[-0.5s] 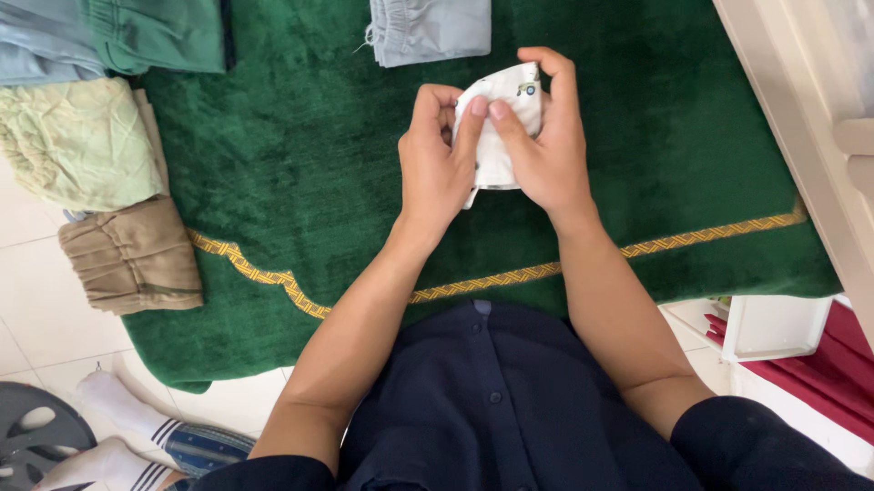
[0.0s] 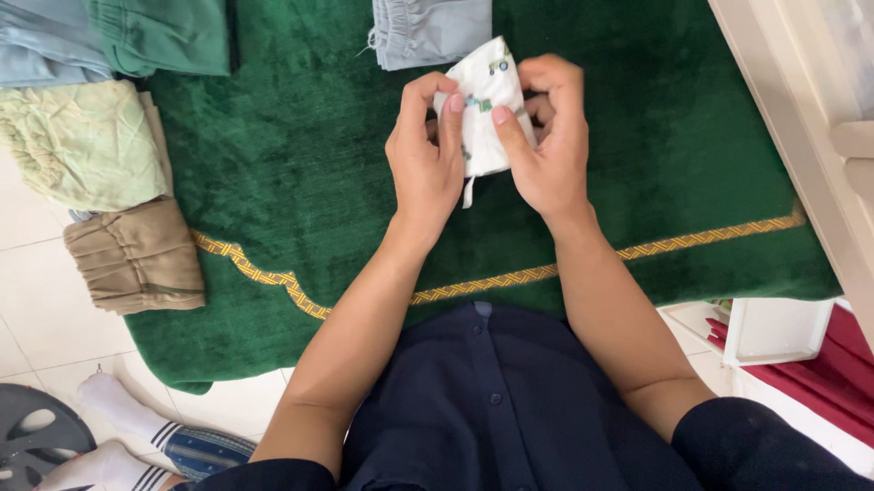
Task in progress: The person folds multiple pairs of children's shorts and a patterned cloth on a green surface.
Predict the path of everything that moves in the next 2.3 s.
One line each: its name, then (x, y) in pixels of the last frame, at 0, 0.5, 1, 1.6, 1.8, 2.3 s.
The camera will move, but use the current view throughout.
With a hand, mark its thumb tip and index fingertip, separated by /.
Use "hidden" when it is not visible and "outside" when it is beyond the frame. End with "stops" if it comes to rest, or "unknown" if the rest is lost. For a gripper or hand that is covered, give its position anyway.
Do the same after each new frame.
left hand: (463, 100)/(452, 87) (476, 114)/(477, 84) (478, 125)/(476, 78) (470, 143)/(470, 82) (467, 138)/(469, 87) (468, 130)/(446, 119)
right hand: (498, 107)/(522, 72) (496, 115)/(495, 85) (487, 126)/(492, 73) (495, 130)/(494, 78) (495, 128)/(486, 90) (498, 121)/(489, 95)

